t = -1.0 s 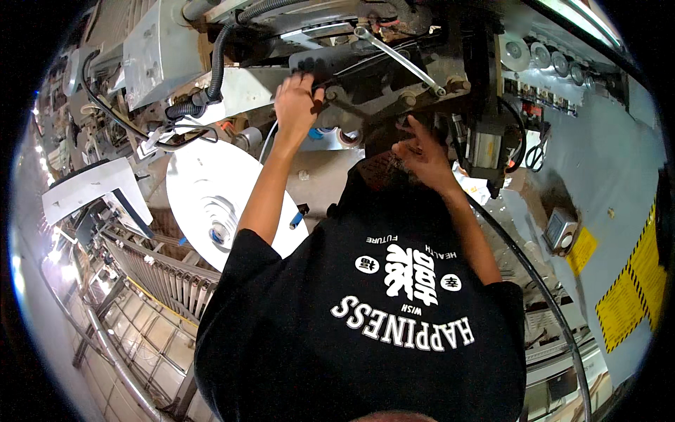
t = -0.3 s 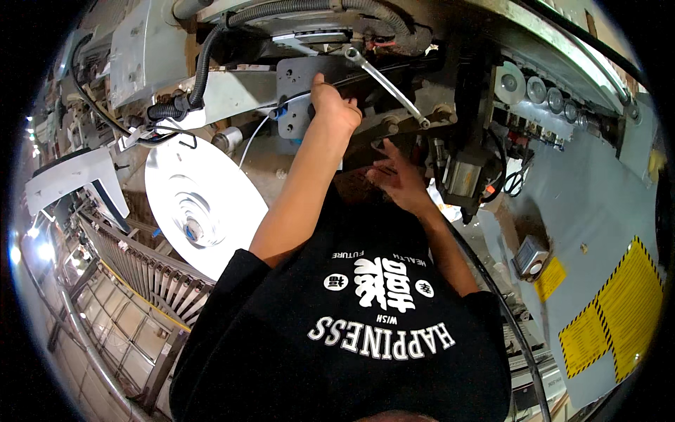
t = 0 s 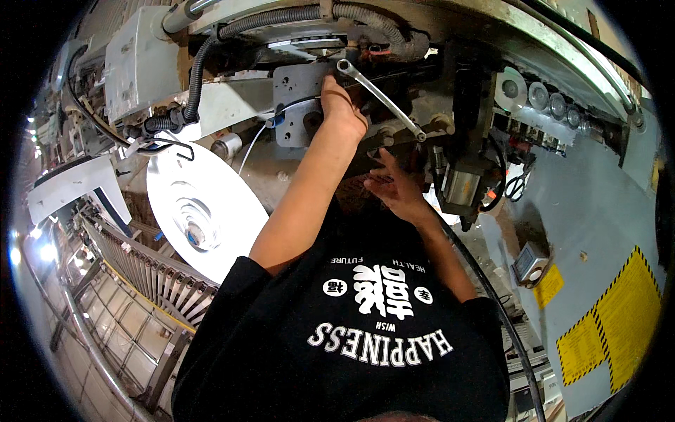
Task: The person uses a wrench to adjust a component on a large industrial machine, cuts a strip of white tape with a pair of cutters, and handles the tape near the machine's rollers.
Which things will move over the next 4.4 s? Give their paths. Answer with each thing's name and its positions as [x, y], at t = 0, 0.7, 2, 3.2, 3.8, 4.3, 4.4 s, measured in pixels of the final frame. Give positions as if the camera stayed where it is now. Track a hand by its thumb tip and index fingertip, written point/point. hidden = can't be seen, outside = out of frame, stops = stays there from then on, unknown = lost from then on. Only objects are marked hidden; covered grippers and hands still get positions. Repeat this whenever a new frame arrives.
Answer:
left hand: [322, 72]/[343, 76] [331, 71]/[354, 74] [316, 83]/[337, 90] [310, 78]/[342, 83] [309, 79]/[335, 89] stops
right hand: [365, 185]/[381, 151] [366, 186]/[381, 152] [360, 195]/[376, 162] stops

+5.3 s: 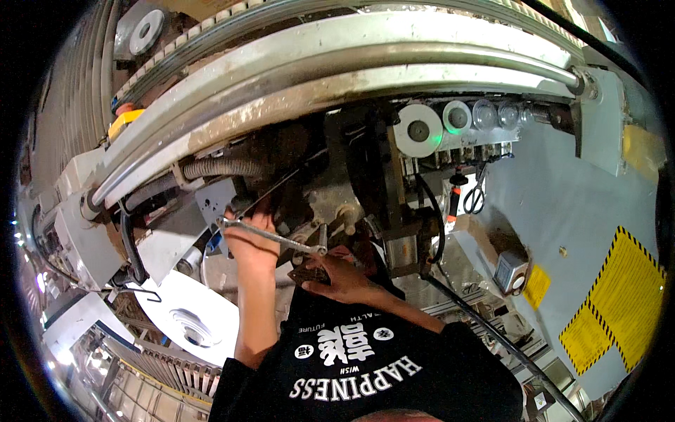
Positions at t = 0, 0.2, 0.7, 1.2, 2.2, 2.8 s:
left hand: [226, 209]/[245, 200] [216, 226]/[237, 218] [218, 216]/[249, 212] [222, 214]/[252, 208] [223, 305]/[238, 282] [238, 355]/[246, 338]
right hand: [304, 287]/[312, 256] [304, 288]/[309, 259] [305, 289]/[311, 259] [306, 289]/[313, 263] [325, 282]/[329, 247] [329, 318]/[325, 304]

